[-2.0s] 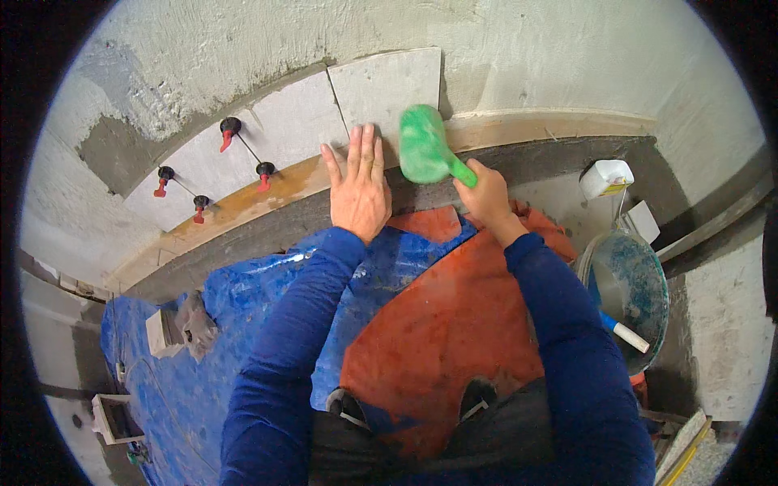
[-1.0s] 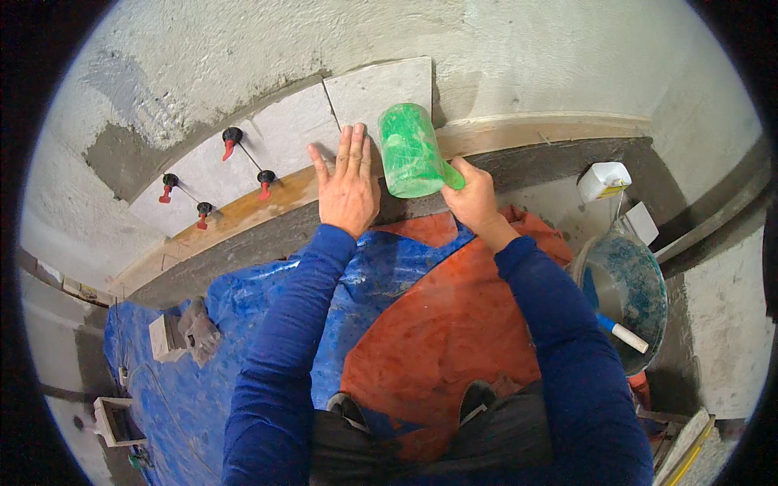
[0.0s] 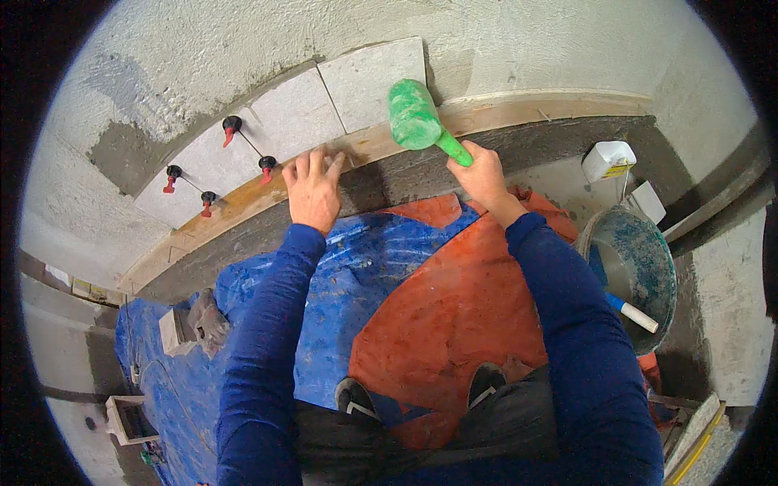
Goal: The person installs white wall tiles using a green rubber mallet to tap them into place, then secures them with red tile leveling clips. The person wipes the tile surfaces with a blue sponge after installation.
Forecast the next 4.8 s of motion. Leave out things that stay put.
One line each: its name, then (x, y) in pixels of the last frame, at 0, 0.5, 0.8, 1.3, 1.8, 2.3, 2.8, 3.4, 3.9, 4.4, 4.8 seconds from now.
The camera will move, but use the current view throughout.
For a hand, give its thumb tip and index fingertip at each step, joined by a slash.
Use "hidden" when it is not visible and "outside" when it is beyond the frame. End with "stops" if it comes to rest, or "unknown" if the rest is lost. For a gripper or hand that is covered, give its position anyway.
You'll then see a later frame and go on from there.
green rubber mallet: (432, 129) (437, 171) (429, 158) (412, 139) (425, 145) (482, 139) (466, 135) (471, 135) (455, 156) (437, 272) (432, 306)
left hand: (331, 173)/(343, 146) (346, 179)/(338, 176) (348, 180)/(333, 185) (348, 185)/(334, 190) (345, 158)/(339, 168) (351, 156)/(347, 169) (330, 148)/(330, 166) (347, 143)/(335, 161) (346, 136)/(337, 166) (342, 152)/(331, 162) (401, 180)/(394, 177)
right hand: (452, 159)/(461, 159) (459, 184)/(469, 177) (451, 182)/(462, 172) (435, 172)/(448, 167) (437, 176)/(445, 170) (471, 169)/(481, 175) (454, 167)/(469, 166) (447, 156)/(456, 163) (439, 186)/(452, 193) (436, 292)/(444, 294) (434, 320)/(435, 311)

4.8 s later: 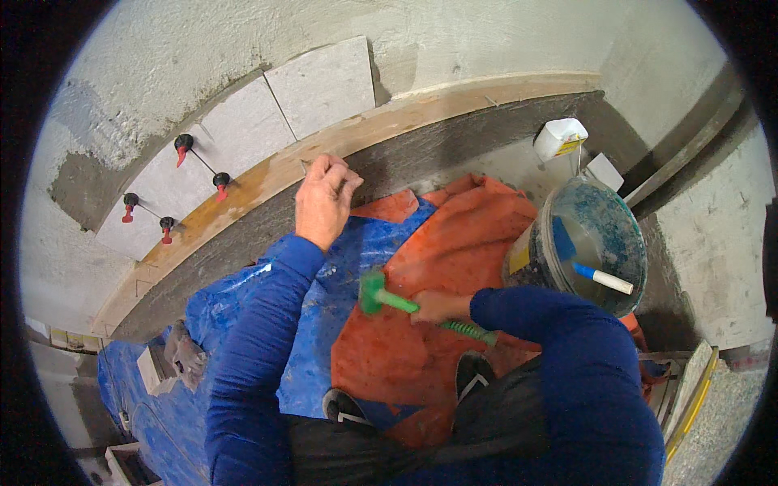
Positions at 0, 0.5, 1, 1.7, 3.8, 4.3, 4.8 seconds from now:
green rubber mallet: (402, 304) (389, 175) (374, 153) (378, 121) (394, 283) (408, 289) (416, 285)
yellow pencil: hidden hidden hidden hidden hidden (275, 317) (176, 358)
left hand: (355, 181)/(348, 178) (333, 167)/(336, 126) (331, 168)/(333, 127) (343, 167)/(327, 125) unknown
right hand: (406, 317)/(407, 309) (401, 190)/(413, 179) (394, 174)/(401, 161) (381, 146)/(390, 143) (413, 311)/(399, 299) (414, 308)/(395, 290) (428, 296)/(416, 281)

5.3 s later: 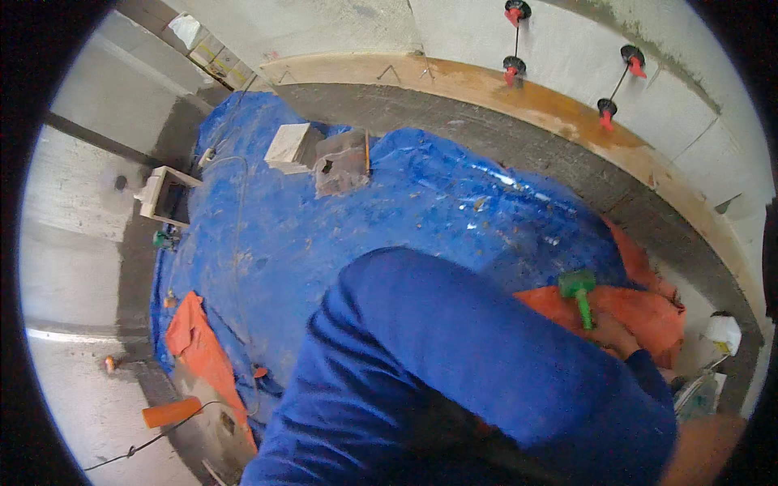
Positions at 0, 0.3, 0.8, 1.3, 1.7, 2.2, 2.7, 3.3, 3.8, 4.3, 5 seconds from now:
green rubber mallet: (583, 304) (584, 301) (599, 312) (597, 311) (598, 312) (598, 311) (584, 317) (580, 326) stops
yellow pencil: (367, 152) (367, 152) (367, 152) (366, 147) (312, 108) (292, 61) hidden hidden hidden hidden (299, 54)
right hand: (577, 326)/(576, 308) (582, 331)/(582, 313) (608, 335)/(614, 308) (608, 343)/(614, 314) (608, 346)/(614, 318) (604, 341)/(607, 315) (573, 335)/(583, 306) (555, 363)/(564, 340) (547, 358)/(562, 337) (621, 340)/(623, 325) (725, 396)/(728, 397)

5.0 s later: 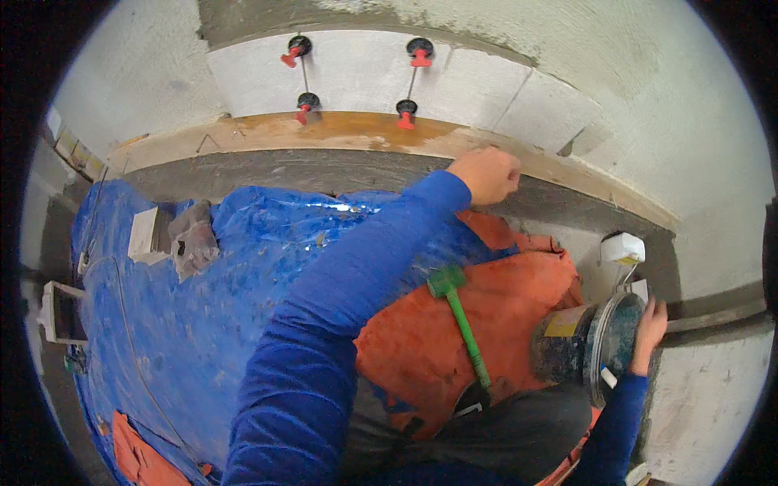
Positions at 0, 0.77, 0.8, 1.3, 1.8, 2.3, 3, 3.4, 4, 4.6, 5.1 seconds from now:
plastic bag of leveling clips: (193, 238) (193, 238) (193, 238) (193, 238) (193, 238) (193, 238) (194, 235) (205, 252) (215, 259) (218, 268) (220, 267)
left hand: (514, 186)/(507, 181) (549, 172)/(538, 166) (547, 171)/(536, 167) (414, 85)/(378, 96) (405, 76)/(372, 93) (369, 227)/(363, 225) (197, 260)/(182, 251) (198, 260)/(195, 255) (219, 274)/(213, 268) stops
right hand: (652, 298)/(656, 297) (619, 342)/(621, 338) (626, 336)/(630, 329) (501, 244)/(500, 225) (482, 294)/(475, 275) (482, 292)/(482, 277) (506, 298)/(505, 292) (501, 302)/(502, 296) (504, 306)/(501, 298) (498, 304)/(501, 301) (492, 307)/(487, 298)

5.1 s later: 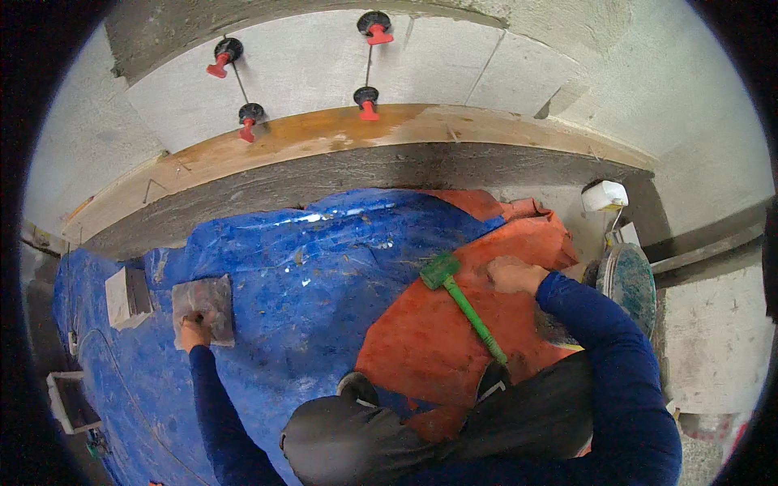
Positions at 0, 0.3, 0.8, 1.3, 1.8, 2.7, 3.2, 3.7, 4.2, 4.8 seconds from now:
red and black leveling clip: hidden hidden (200, 328) (211, 323) (402, 194) (547, 87) (524, 84) (506, 86) (468, 110) (461, 113)
left hand: (203, 319)/(196, 315) (206, 323)/(197, 317) (202, 334)/(198, 322) (217, 339)/(211, 319) (411, 222)/(400, 173) (534, 82)/(523, 82) (508, 84)/(494, 77) (480, 77)/(476, 77) (439, 116)/(439, 124) (472, 112)/(459, 119)
right hand: (490, 284)/(483, 276) (488, 284)/(482, 275) (496, 279)/(490, 271) (446, 289)/(437, 279) (433, 196)/(430, 186) (559, 112)/(554, 111) (544, 114)/(538, 114) (524, 119)/(516, 122) (473, 124)/(479, 128) (474, 128)/(477, 136)

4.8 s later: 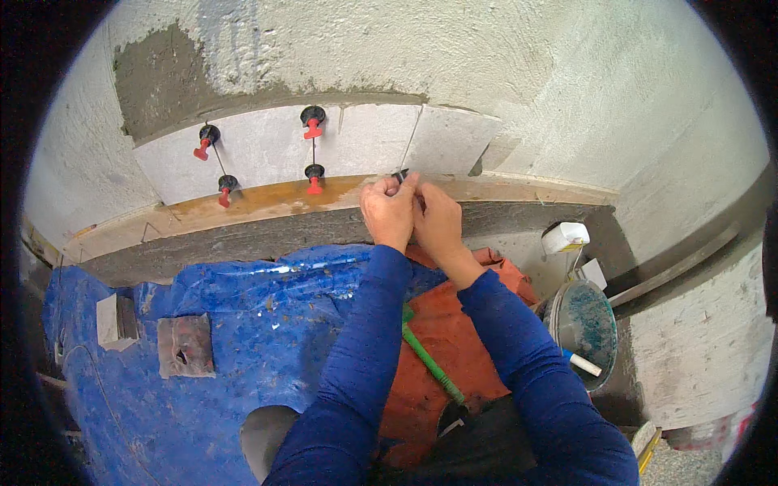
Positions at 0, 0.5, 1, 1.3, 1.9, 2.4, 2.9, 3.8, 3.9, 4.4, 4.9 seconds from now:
left hand: (410, 177)/(402, 182) (403, 175)/(395, 183) (404, 179)/(402, 192) (405, 179)/(403, 195) (401, 176)/(403, 187) (398, 178)/(402, 188) (400, 178)/(393, 184) (398, 173)/(397, 194) (398, 174)/(397, 193) (388, 173)/(396, 188) (388, 173)/(393, 189)
right hand: (410, 191)/(415, 198) (411, 191)/(418, 196) (409, 191)/(418, 196) (411, 190)/(419, 194) (409, 186)/(416, 192) (404, 187)/(409, 190) (402, 188)/(407, 193) (398, 188)/(403, 194) (396, 187)/(401, 193) (399, 178)/(394, 192) (399, 178)/(387, 192)

